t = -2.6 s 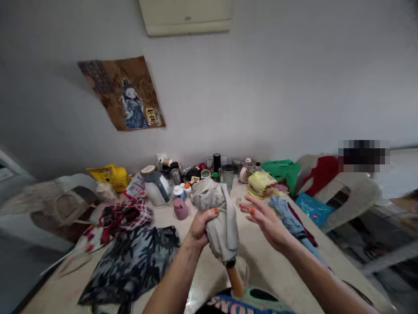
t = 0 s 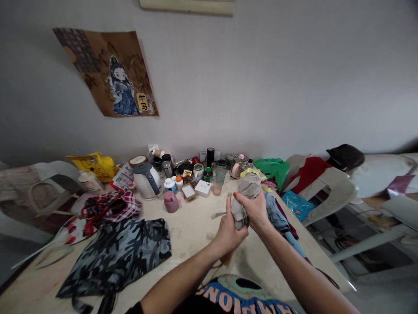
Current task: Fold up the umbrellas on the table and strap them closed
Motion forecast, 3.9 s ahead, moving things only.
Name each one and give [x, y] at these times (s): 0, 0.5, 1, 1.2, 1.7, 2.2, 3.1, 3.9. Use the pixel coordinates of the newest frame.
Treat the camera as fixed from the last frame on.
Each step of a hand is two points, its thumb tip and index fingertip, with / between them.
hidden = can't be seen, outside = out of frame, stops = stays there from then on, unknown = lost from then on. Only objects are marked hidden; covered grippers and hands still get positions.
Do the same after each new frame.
grey umbrella with wooden handle: [242, 209] [251, 209] [243, 218] [250, 216] [253, 212] [243, 222] [241, 221] [243, 218]
right hand: [236, 192]/[246, 185] [245, 192]/[255, 184] [237, 199]/[242, 194] [243, 199]/[247, 190] [245, 196]/[249, 185] [236, 206]/[236, 192] [238, 202]/[238, 191] [243, 196]/[244, 194]

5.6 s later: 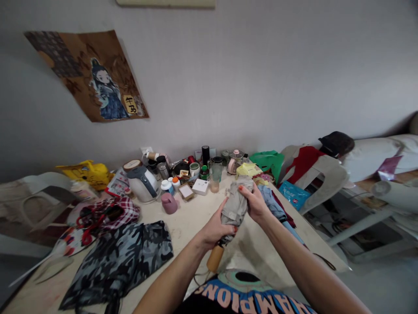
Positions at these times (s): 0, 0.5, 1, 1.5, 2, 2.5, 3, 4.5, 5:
grey umbrella with wooden handle: [233, 213] [228, 218] [223, 215] hidden [203, 205] [219, 204] [214, 206] [228, 201] [233, 202]
left hand: [239, 233]/[235, 202] [233, 242]/[240, 212] [233, 234]/[223, 192] [218, 222]/[217, 212] [213, 223]/[215, 215] [227, 218]/[218, 192] [227, 217]/[218, 194] [223, 215]/[223, 201] [232, 218]/[231, 212]

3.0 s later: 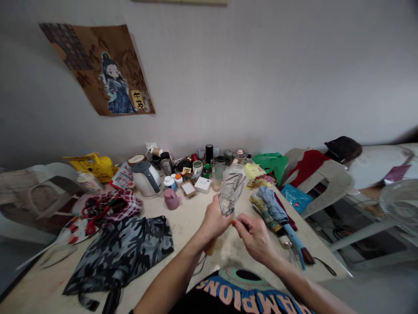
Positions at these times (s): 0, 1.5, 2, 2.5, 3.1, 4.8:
grey umbrella with wooden handle: [228, 199] [240, 195] [244, 198] [236, 193] [262, 217] [246, 235]
camouflage umbrella: [121, 254] [121, 254] [121, 254] [121, 254] [121, 254] [163, 191]
left hand: [230, 215]/[222, 192] [226, 213]/[227, 199] [235, 217]/[234, 210] [241, 210]/[234, 202] [200, 229]/[197, 226] [176, 236]/[179, 237]
right hand: [234, 217]/[241, 232] [235, 210]/[239, 226] [235, 213]/[231, 215] [239, 225]/[239, 219] [273, 242]/[272, 235] unknown

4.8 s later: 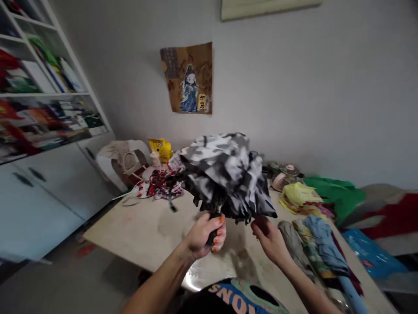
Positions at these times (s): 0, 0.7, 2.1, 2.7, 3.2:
camouflage umbrella: [223, 179] [271, 238] [285, 207] [275, 189] [289, 189]
left hand: [223, 220]/[223, 222] [264, 205]/[266, 209] [274, 228]/[276, 226] [285, 252]/[284, 251] [295, 271]/[292, 248]

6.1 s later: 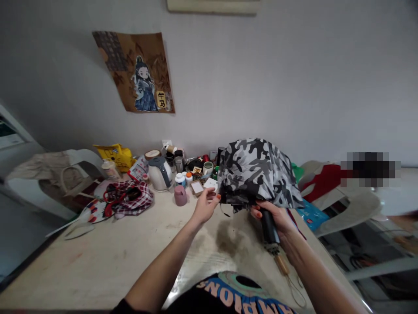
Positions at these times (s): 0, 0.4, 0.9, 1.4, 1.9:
camouflage umbrella: [258, 177] [253, 178] [237, 179] [221, 165] [221, 172]
left hand: [221, 195]/[216, 191] [226, 210]/[227, 219] [238, 207]/[241, 210] [231, 194]/[226, 192] [209, 188]/[207, 190]

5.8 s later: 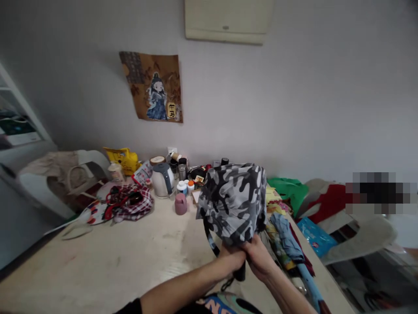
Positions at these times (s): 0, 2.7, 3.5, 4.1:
camouflage umbrella: [235, 205] [270, 182] [272, 180] [261, 182]
left hand: [257, 248]/[261, 233] [240, 214]/[238, 217] [249, 210]/[245, 208] [241, 217]/[238, 221]
right hand: [234, 242]/[235, 235] [282, 200]/[287, 212] [290, 200]/[293, 209] [273, 201]/[280, 214]

